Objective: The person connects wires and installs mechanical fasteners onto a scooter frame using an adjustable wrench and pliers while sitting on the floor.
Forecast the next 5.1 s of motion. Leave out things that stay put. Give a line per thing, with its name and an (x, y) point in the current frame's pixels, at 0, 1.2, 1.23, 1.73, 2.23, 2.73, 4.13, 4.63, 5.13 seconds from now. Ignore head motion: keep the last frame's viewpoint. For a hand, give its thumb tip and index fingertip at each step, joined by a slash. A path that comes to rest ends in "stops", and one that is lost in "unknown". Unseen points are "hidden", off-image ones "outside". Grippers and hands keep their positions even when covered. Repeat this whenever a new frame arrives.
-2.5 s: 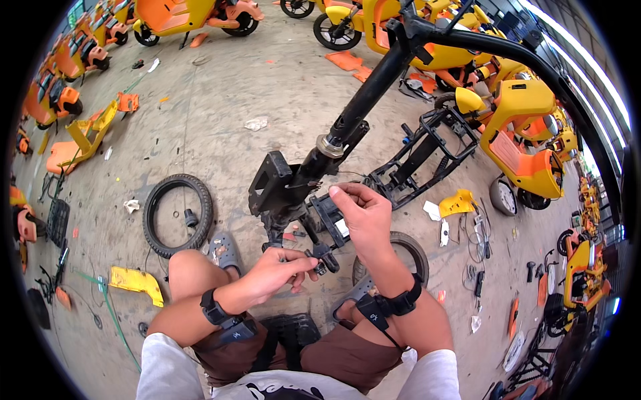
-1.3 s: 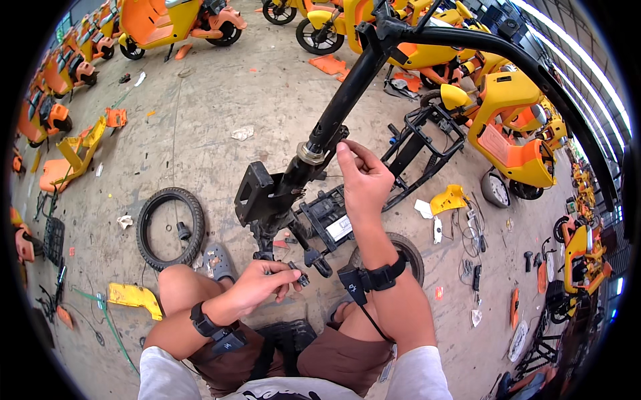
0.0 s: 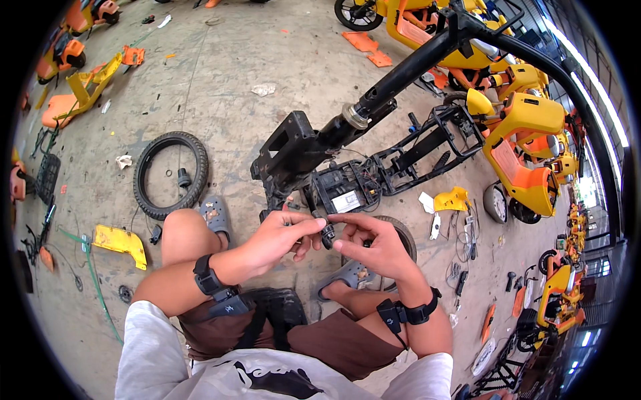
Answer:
black bolt with washer: (327, 233) (329, 234) (329, 234) (327, 236) (321, 240) (322, 245) hidden hidden (313, 223)
left hand: (321, 221)/(322, 240) (322, 224)/(323, 240) (321, 224)/(323, 239) (317, 229)/(319, 239) (317, 230)/(320, 239) (319, 237)/(321, 245) (324, 210)/(325, 216) (311, 209)/(311, 217) (307, 202)/(311, 212)
right hand: (337, 248)/(332, 220) (327, 244)/(336, 225) (329, 243)/(338, 224) (341, 242)/(355, 234) (354, 236)/(363, 245) (355, 267)/(376, 275) (338, 214)/(339, 198) (342, 226)/(344, 209) (314, 245)/(323, 230)

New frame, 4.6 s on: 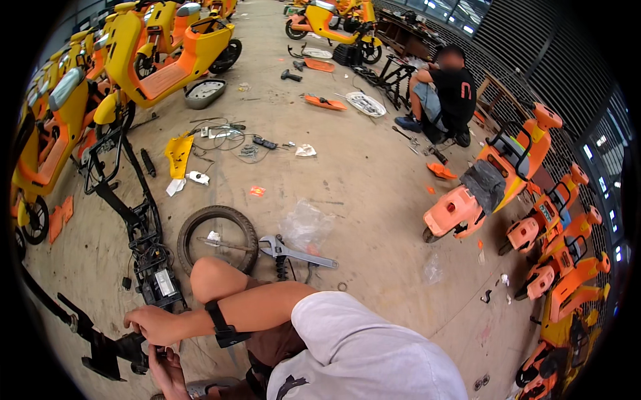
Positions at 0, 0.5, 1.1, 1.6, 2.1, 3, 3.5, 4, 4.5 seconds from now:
black bolt with washer: hidden (151, 349) (156, 345) (121, 318) (130, 334) hidden hidden hidden hidden
left hand: (147, 344)/(153, 343) (141, 348)/(149, 343) (148, 350)/(162, 350) (155, 357)/(140, 342) (151, 352)/(139, 342) (235, 355)/(233, 354) (240, 357)/(238, 354) (242, 356)/(238, 354) (241, 353)/(243, 357)
right hand: (145, 331)/(132, 329) (157, 358)/(149, 346) (159, 353)/(155, 341) (123, 325)/(121, 321) (123, 325)/(126, 330) (135, 328)/(138, 327) (133, 325)/(137, 325) (135, 326)/(138, 325) (137, 333)/(140, 329)

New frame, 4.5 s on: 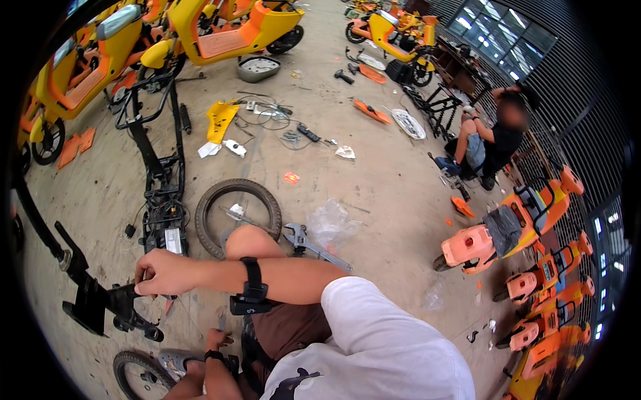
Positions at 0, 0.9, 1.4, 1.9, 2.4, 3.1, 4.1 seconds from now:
left hand: (231, 332)/(231, 336) (166, 316)/(140, 290) (162, 311)/(141, 293) (159, 313)/(146, 300) (159, 314)/(148, 301) (164, 316)/(152, 303) (166, 316)/(157, 304)
right hand: (143, 290)/(146, 285) (153, 301)/(147, 288) (150, 300)/(143, 292) (152, 304)/(141, 291) (154, 308)/(143, 297) stops

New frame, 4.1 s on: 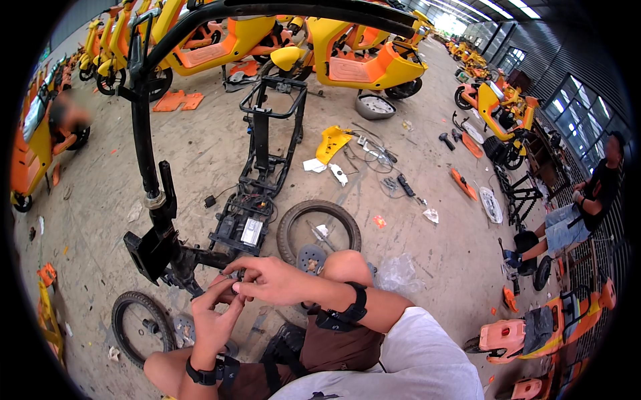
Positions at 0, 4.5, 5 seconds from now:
black bolt with washer: (237, 281) (249, 291) (263, 285)
left hand: (240, 297)/(235, 282) (256, 299)/(252, 283) (269, 293)/(266, 276)

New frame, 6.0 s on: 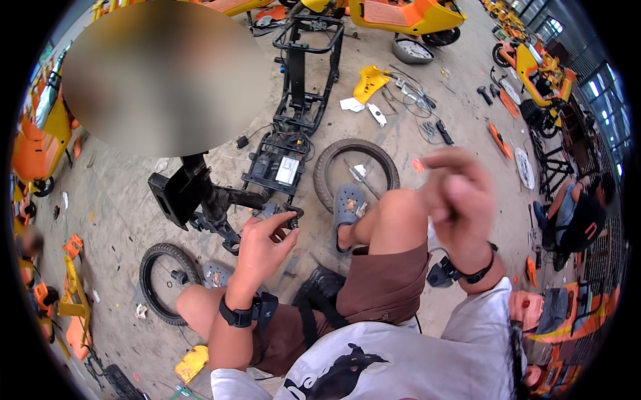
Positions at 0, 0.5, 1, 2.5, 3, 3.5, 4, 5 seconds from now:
black bolt with washer: (292, 222) (266, 201) (261, 192) (262, 199) (262, 201) (266, 196) (273, 194) (275, 195)
left hand: (297, 233)/(293, 215) (270, 212)/(267, 189) (253, 200)/(259, 181) (268, 209)/(256, 190) stops

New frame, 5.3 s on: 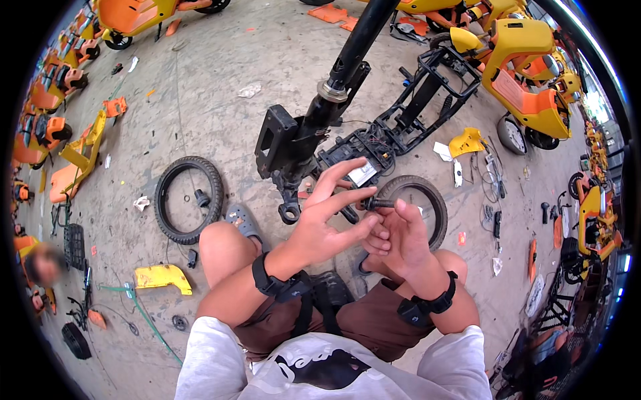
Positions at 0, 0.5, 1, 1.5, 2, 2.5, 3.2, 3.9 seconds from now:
black bolt with washer: (381, 203) (373, 202) (375, 203) (370, 209) (376, 205) (310, 84) (311, 61) (316, 63)
left hand: (369, 218)/(373, 192) (356, 215)/(362, 195) (349, 216)/(352, 199) (349, 212)/(340, 218) (367, 218)/(370, 198) (302, 92)/(294, 85) (315, 70)/(308, 53) (317, 74)/(312, 54)
right hand: (398, 196)/(360, 209) (391, 194)/(385, 229) (392, 198)/(360, 216) (386, 200)/(364, 220) (395, 192)/(364, 218) (388, 188)/(359, 195) (401, 195)/(377, 196) (558, 160)/(548, 130)

